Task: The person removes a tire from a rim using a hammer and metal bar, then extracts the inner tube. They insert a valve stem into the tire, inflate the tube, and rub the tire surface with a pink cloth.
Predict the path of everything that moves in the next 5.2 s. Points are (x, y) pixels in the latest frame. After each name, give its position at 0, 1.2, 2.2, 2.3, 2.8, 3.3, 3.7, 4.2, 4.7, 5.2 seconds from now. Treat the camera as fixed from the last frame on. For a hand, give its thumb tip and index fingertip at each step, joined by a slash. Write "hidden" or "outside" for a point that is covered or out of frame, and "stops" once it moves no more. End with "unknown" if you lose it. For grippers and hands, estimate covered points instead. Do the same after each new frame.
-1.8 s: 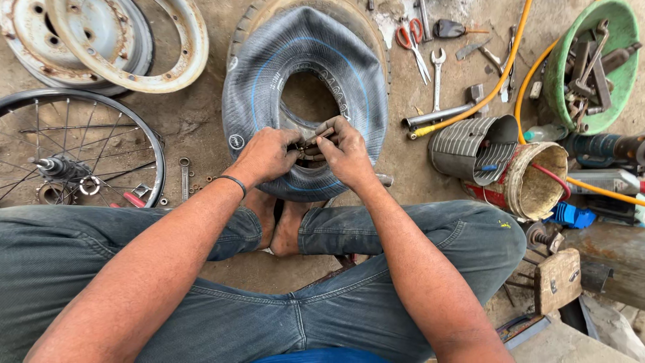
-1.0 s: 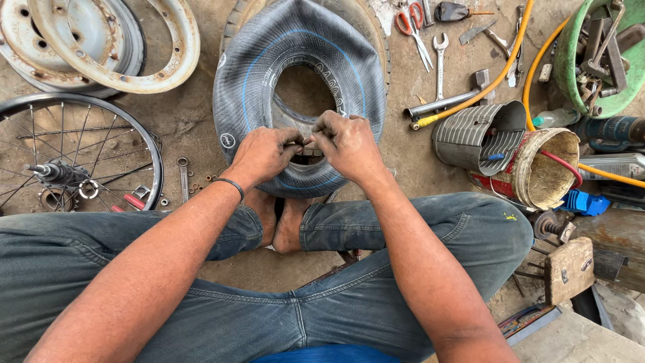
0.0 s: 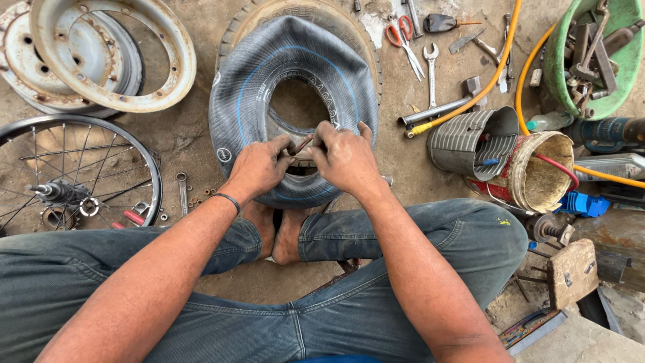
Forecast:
gray rubber inner tube: (293, 61) (298, 60) (305, 63) (306, 60) (342, 4) (314, 43) (312, 46) (313, 36) (308, 42) (308, 43)
orange air hose with nozzle: (491, 86) (491, 86) (491, 86) (491, 86) (491, 86) (491, 86) (490, 84) (454, 51) (425, 92) (429, 89)
small thin valve tool: (301, 145) (301, 157) hidden hidden (440, 104) (412, 155) (401, 174) stops
left hand: (291, 159)/(288, 151) (292, 162)/(291, 154) (287, 157)/(284, 150) (289, 153)/(286, 147) (328, 97)/(328, 88) (279, 115)/(273, 114) (287, 124)/(282, 120) (296, 117)/(291, 115) (296, 105)/(298, 114) (306, 111)/(304, 111)
right hand: (306, 147)/(317, 146) (304, 150)/(318, 153) (292, 151)/(305, 145) (292, 148)/(305, 144) (400, 91)/(404, 96) (382, 157)/(390, 154) (397, 125)/(413, 114) (380, 110)/(388, 95) (303, 124)/(314, 116) (305, 128)/(314, 118)

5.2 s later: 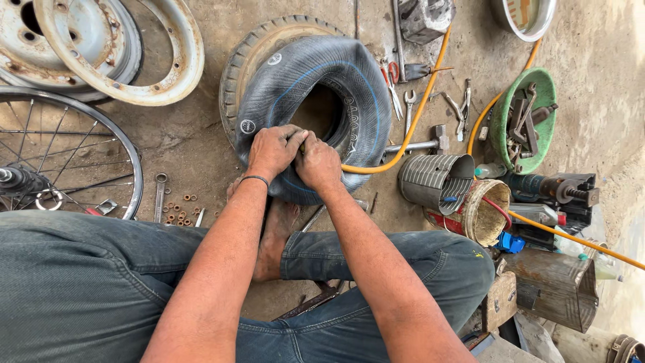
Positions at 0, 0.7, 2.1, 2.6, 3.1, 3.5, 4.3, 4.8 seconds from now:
gray rubber inner tube: (315, 71) (320, 70) (330, 71) (333, 72) stops
orange air hose with nozzle: (411, 131) (421, 134) (426, 150) (426, 153) stops
left hand: (305, 132)/(301, 132) (308, 133)/(302, 139) (314, 137)/(307, 140) stops

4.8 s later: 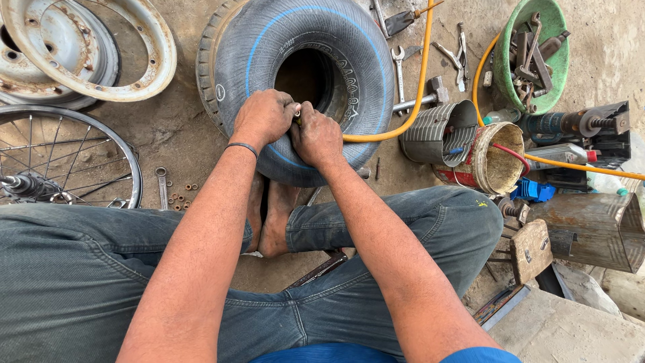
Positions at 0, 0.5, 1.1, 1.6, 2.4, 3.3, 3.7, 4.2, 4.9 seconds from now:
orange air hose with nozzle: (418, 103) (419, 103) (420, 104) (422, 104) (423, 100) (423, 90) stops
left hand: (297, 106)/(293, 113) (297, 105)/(293, 112) (297, 106)/(293, 112) (297, 104)/(293, 111) (299, 105)/(295, 110) (216, 83)/(208, 91) (204, 86)/(200, 93) (213, 96)/(209, 90) (211, 91)/(206, 92)

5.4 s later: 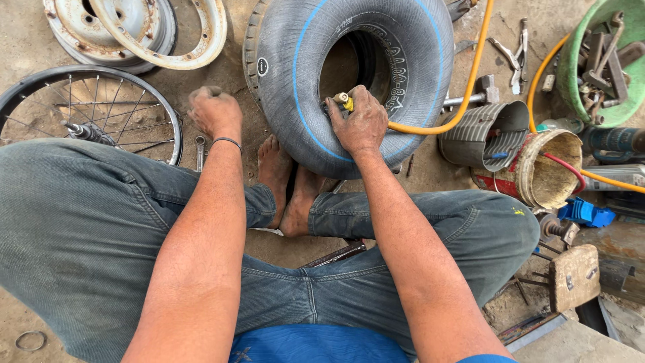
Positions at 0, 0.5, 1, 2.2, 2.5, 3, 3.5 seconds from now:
gray rubber inner tube: (355, 22) (365, 25) (435, 25) (474, 63) (428, 62) (378, 65) (383, 81)
orange air hose with nozzle: (470, 89) (472, 103) stops
left hand: (220, 89)/(212, 81) (308, 61)/(283, 48) (404, 47)/outside (482, 62)/(485, 52) (237, 12)/(259, 2) (280, 114)/(315, 41) (354, 124)/(334, 28)
right hand: (327, 101)/(349, 102) (350, 104)/(362, 99) (364, 113)/(402, 59) (448, 110)/(412, 59) (484, 101)/(436, 57) (495, 87)/(454, 33) (476, 55)/(459, 13)

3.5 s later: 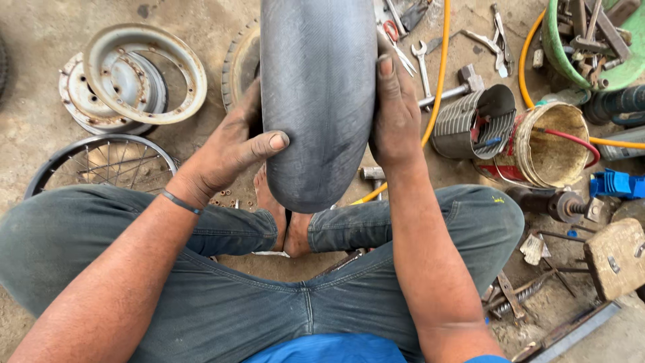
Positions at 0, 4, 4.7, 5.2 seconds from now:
gray rubber inner tube: (317, 101) (281, 115) (394, 101) (394, 101)
red and cream bucket: (544, 146) (462, 222) (518, 201) (518, 201)
pink sandpaper: hidden hidden (496, 226) (475, 234)
wooden block: hidden hidden (536, 224) (502, 231)
left hand: (285, 143)/(273, 65) (280, 125)/(216, 69) (512, 256)/(523, 178) (471, 263)/(505, 197)
right hand: (389, 61)/(374, 27) (429, 228)/(438, 213) (495, 234)/(509, 209) (475, 236)/(481, 214)

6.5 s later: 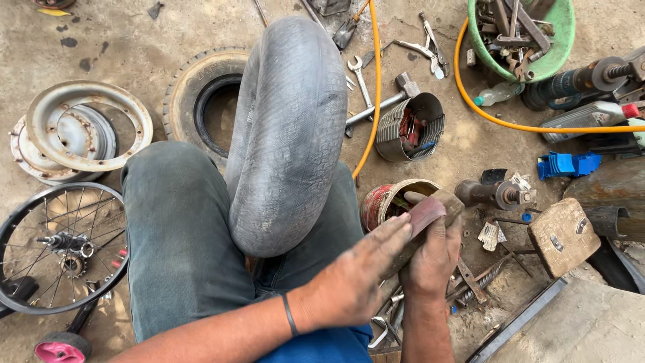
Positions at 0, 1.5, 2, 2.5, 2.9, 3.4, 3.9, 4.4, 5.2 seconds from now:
gray rubber inner tube: (289, 137) (269, 201) (292, 185) (297, 188) (295, 189) (296, 190) (296, 187) (294, 188) (290, 189)
pink sandpaper: (423, 216) (360, 256) (301, 280) (367, 190) (382, 185) (325, 295) (361, 207) (364, 228) (334, 303)
wooden block: (441, 209) (378, 239) (335, 242) (401, 150) (415, 152) (358, 223) (390, 159) (396, 171) (363, 225)
left hand: (385, 273)/(404, 218) (297, 145)/(295, 133) (343, 108)/(343, 103) (356, 110)/(344, 108) (359, 116)/(349, 112) (360, 114)/(346, 112) (358, 113)/(348, 108) (351, 109)/(342, 109) (353, 110)/(343, 110)
right hand: (438, 213)/(431, 198) (377, 227)/(375, 212) (339, 217)/(345, 201) (382, 168)/(389, 157) (389, 170)/(395, 163) (363, 210)/(375, 197) (375, 173)/(383, 166) (372, 194)/(381, 179) (364, 207)/(373, 196)

